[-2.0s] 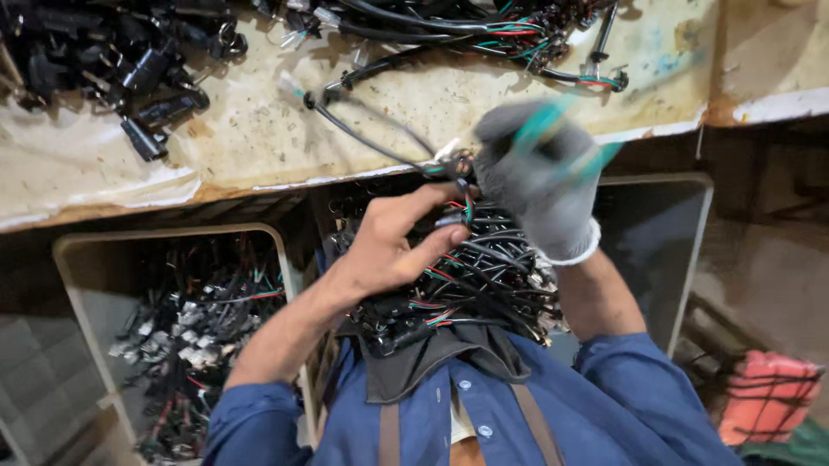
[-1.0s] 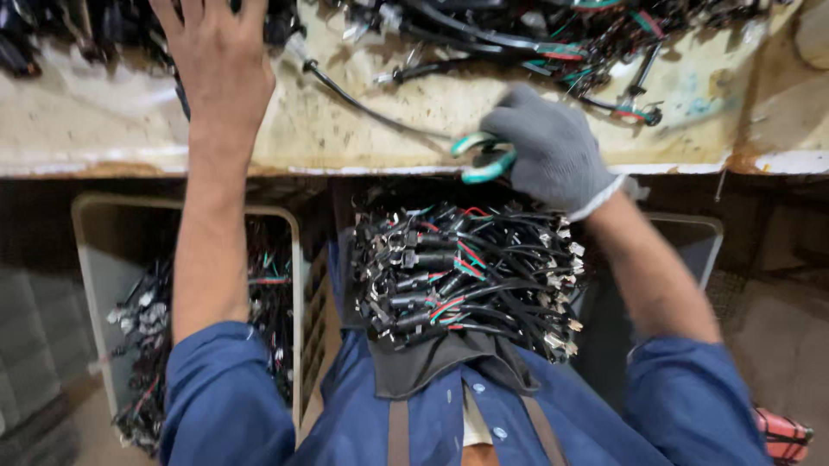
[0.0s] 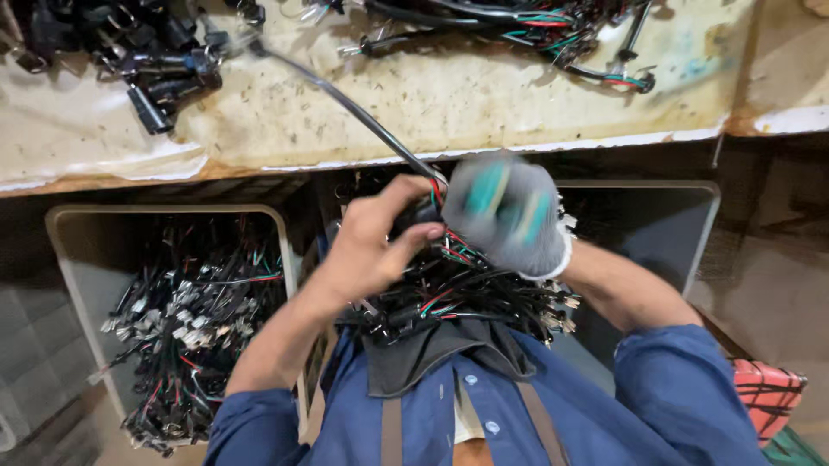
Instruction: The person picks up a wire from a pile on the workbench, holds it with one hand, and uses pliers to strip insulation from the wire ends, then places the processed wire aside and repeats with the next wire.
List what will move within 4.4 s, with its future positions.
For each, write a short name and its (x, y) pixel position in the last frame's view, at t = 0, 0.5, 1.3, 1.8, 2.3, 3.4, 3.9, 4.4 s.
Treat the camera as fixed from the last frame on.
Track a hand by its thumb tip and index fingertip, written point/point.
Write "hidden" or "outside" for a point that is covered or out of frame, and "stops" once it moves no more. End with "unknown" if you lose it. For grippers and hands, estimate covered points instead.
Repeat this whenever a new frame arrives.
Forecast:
teal-handled pliers: (503, 203) (618, 199) (727, 186) (535, 26) (517, 133) (503, 224) (469, 303) (512, 255)
black sleeved wire: (356, 114) (398, 118) (441, 159) (521, 324) hidden hidden hidden hidden
black sleeved wire: hidden hidden hidden hidden (415, 65) (390, 124) (406, 136) (402, 126)
black key switch barrel: (417, 214) (435, 242) (475, 247) hidden hidden hidden hidden hidden
black key switch barrel: hidden hidden hidden hidden hidden (430, 209) (440, 223) (446, 218)
left hand: (437, 223)/(438, 186) (455, 262)/(450, 198) (490, 269)/(500, 219) (427, 271)/(453, 209) unknown
right hand: (456, 206)/(462, 209) (473, 200)/(477, 195) (505, 195)/(511, 179) (570, 19)/outside (508, 137)/(511, 106) (456, 222)/(465, 217) (468, 259)/(466, 247) (475, 222)/(486, 210)

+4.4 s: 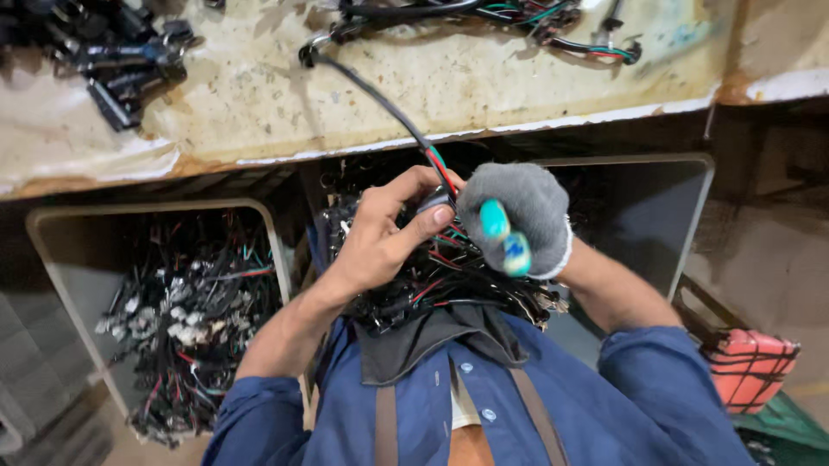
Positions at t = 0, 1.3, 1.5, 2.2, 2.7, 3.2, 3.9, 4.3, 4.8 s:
teal-handled pliers: (503, 236) (607, 100) (623, 95) (474, 141) (703, 41) (684, 178) (544, 1) (469, 113) (459, 109)
black sleeved wire: (386, 106) (463, 259) hidden hidden hidden hidden hidden hidden hidden
black sleeved wire: hidden hidden hidden hidden (518, 25) (458, 94) (533, 276) (514, 269) (514, 269)
black key switch barrel: hidden hidden (272, 122) (340, 185) (421, 176) (433, 189) (405, 288) (393, 333) (393, 333)
left hand: (447, 215)/(455, 189) (218, 80)/(171, 48) (287, 137)/(249, 107) (357, 178)/(371, 176) (432, 180)/(444, 161) (448, 198)/(452, 169) (508, 297)/(562, 256) (335, 221)/(344, 209) (241, 85)/(204, 57)
right hand: (463, 203)/(474, 190) (582, 97)/(603, 74) (603, 89)/(619, 60) (495, 141)/(491, 124) (550, 90)/(567, 56) (487, 152)/(491, 157) (495, 14)/outside (472, 106)/(485, 90) (488, 122)/(486, 96)

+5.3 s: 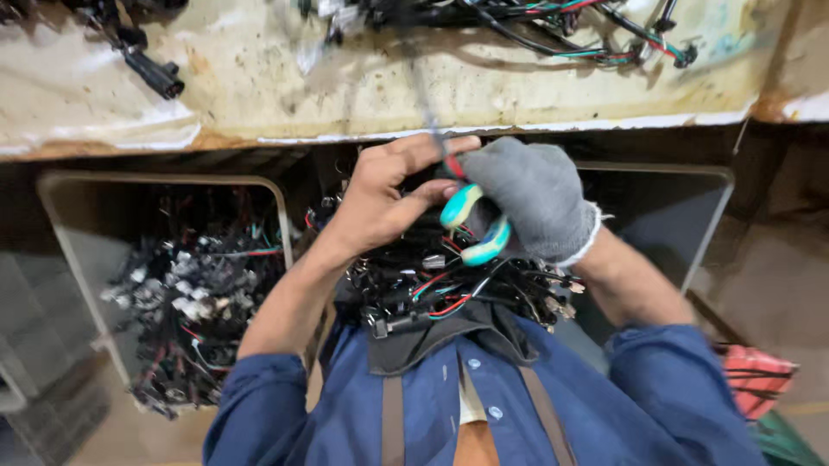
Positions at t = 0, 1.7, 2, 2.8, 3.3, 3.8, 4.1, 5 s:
teal-handled pliers: (474, 224) (502, 111) (611, 83) (700, 201) (538, 100) (532, 100) (531, 256) (625, 24)
black sleeved wire: (421, 91) (501, 266) (501, 266) hidden hidden hidden hidden hidden
black sleeved wire: hidden (423, 78) (521, 38) (388, 140) (481, 263) (481, 263) hidden hidden
black sleeved wire: hidden hidden hidden hidden (429, 57) (432, 57) (477, 77) (524, 211)
black key switch barrel: (425, 179) (408, 310) (408, 310) (408, 310) (408, 310) (408, 310) (408, 310) hidden
black key switch barrel: hidden hidden (387, 126) (454, 212) hidden hidden hidden hidden
black key switch barrel: hidden hidden hidden hidden hidden outside (446, 180) (424, 216)
left hand: (449, 190)/(461, 146) outside (387, 136)/(390, 102) (490, 235)/(497, 172) unknown
right hand: (472, 196)/(474, 168) (529, 120)/(535, 79) (525, 133)/(533, 103) (503, 179)/(512, 165) (552, 104)/(552, 74) (525, 106)/(526, 32) (486, 206)/(494, 198) (616, 16)/outside

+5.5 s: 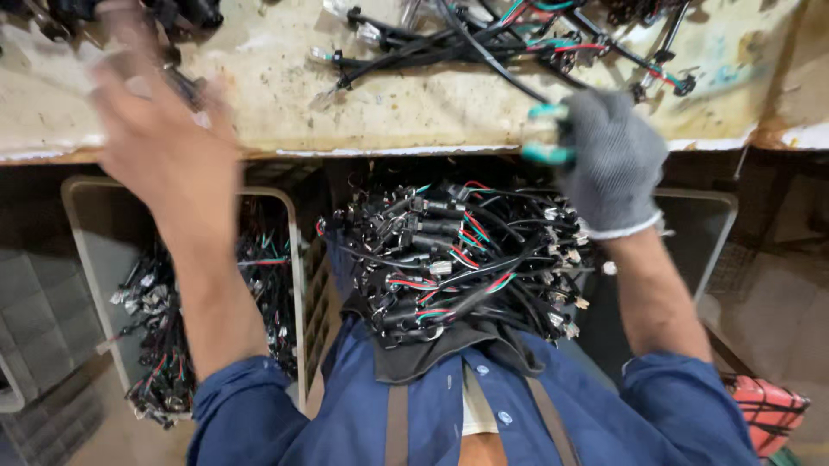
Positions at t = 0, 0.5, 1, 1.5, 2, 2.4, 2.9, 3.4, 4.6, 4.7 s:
teal-handled pliers: (549, 133) (547, 128) (524, 169) (479, 265) (654, 208) hidden hidden hidden hidden hidden
bundle of wired key switches: (456, 261) (456, 261) (456, 261) (456, 261) (456, 261) (456, 261) (458, 266) (467, 279) (487, 257) (479, 252)
black sleeved wire: (486, 54) (447, 57) (449, 64) (432, 115) (377, 141) (531, 320) hidden hidden hidden hidden
black key switch barrel: (184, 88) (226, 108) (408, 184) (438, 197) (434, 228) hidden hidden hidden hidden hidden
left hand: (238, 114)/(179, 72) (254, 116)/(209, 86) (422, 199)/(428, 164) (451, 208)/(458, 178) (460, 240)/(463, 189) (432, 332)/(447, 288) (359, 285)/(351, 268) (495, 347)/(522, 276) (514, 245)/(569, 170) (505, 249)/(566, 177)
right hand: (551, 128)/(558, 104) (560, 135)/(564, 91) (536, 152)/(538, 128) (474, 200)/(487, 202) (466, 207)/(476, 190) unknown

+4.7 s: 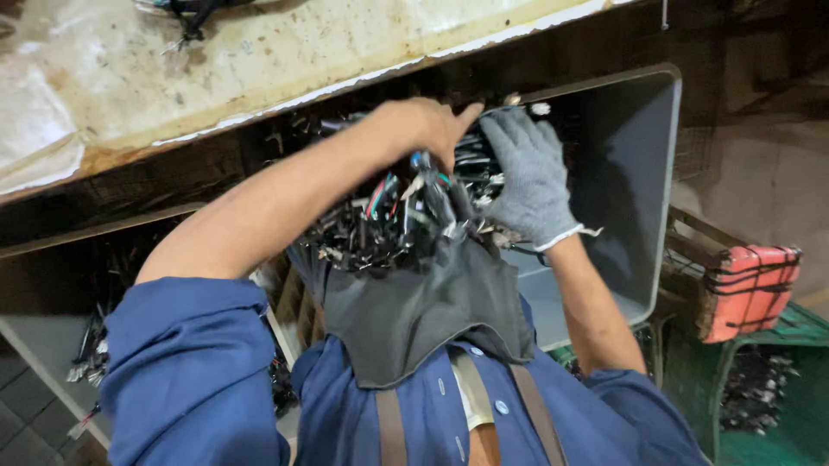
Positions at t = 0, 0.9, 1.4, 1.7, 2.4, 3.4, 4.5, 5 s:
bundle of wired key switches: (414, 188) (427, 178) (379, 210) (195, 291) (14, 443) (20, 405) hidden (40, 347)
left hand: (455, 188)/(494, 95) (429, 185)/(472, 77) (366, 256)/(320, 102) (270, 300)/(136, 201) outside/(53, 359) (94, 335)/(131, 317) outside outside
right hand: (470, 191)/(491, 115) (416, 191)/(410, 157) (452, 222)/(455, 168) (306, 258)/(271, 173) (56, 464)/(7, 463) (47, 406)/(10, 401) outside outside

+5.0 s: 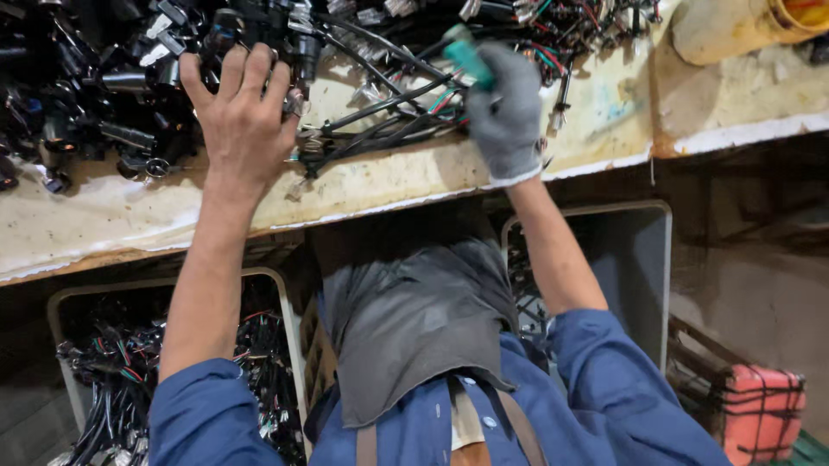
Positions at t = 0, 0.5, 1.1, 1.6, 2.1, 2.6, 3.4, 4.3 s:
teal-handled pliers: (469, 61) (617, 94) (479, 210) (488, 145) (483, 160) (557, 192) (450, 227) (443, 162)
black sleeved wire: hidden hidden hidden hidden (424, 122) (358, 164) (407, 153) hidden
black sleeved wire: hidden hidden hidden hidden hidden (360, 182) (394, 158) (378, 121)
black key switch barrel: hidden hidden (283, 112) (399, 240) (408, 238) (417, 232) hidden hidden
left hand: (283, 110)/(276, 77) (339, 136)/(327, 102) (307, 123)/(290, 97) (414, 233)/(421, 227) (418, 242)/(428, 223) (430, 236)/(431, 221) (448, 238)/(451, 188) (387, 277)/(377, 263)
right hand: (478, 77)/(487, 35) (564, 91)/(566, 85) (483, 187)/(479, 168) (470, 151)/(469, 125) (463, 178)/(462, 165) (474, 202)/(483, 204) (435, 229)/(446, 200) (455, 158)/(448, 135)

